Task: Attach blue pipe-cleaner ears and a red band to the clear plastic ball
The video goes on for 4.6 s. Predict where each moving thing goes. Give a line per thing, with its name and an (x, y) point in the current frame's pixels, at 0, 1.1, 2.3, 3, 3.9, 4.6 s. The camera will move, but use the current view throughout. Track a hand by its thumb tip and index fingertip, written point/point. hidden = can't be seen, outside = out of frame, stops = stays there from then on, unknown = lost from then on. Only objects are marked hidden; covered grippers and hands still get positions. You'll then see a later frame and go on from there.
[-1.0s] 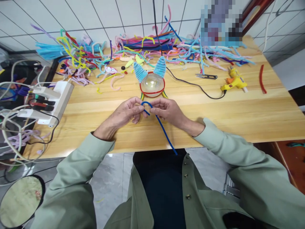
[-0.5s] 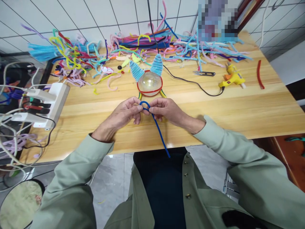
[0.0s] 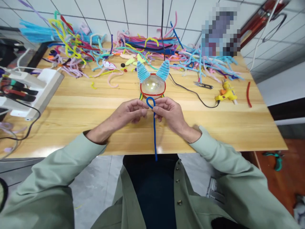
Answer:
dark blue pipe cleaner: (154, 121) (175, 98) (176, 98) (158, 115) (155, 129) (195, 147)
left hand: (150, 112)/(147, 109) (149, 117)/(147, 120) (148, 117)/(144, 123) (146, 116)/(142, 95) (154, 131)/(150, 120) (189, 143)/(184, 122)
right hand: (151, 109)/(154, 104) (167, 89)/(166, 90) (166, 88)/(167, 89) (147, 105)/(154, 103) (153, 135)/(156, 129) (193, 145)/(185, 137)

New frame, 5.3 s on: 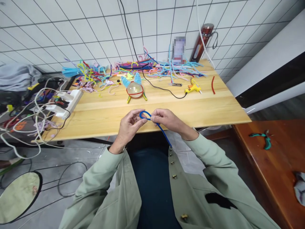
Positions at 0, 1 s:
dark blue pipe cleaner: (157, 123) (140, 125)
left hand: (148, 120)/(143, 110) (137, 119)/(137, 122)
right hand: (149, 119)/(153, 121) (133, 122)/(141, 119)

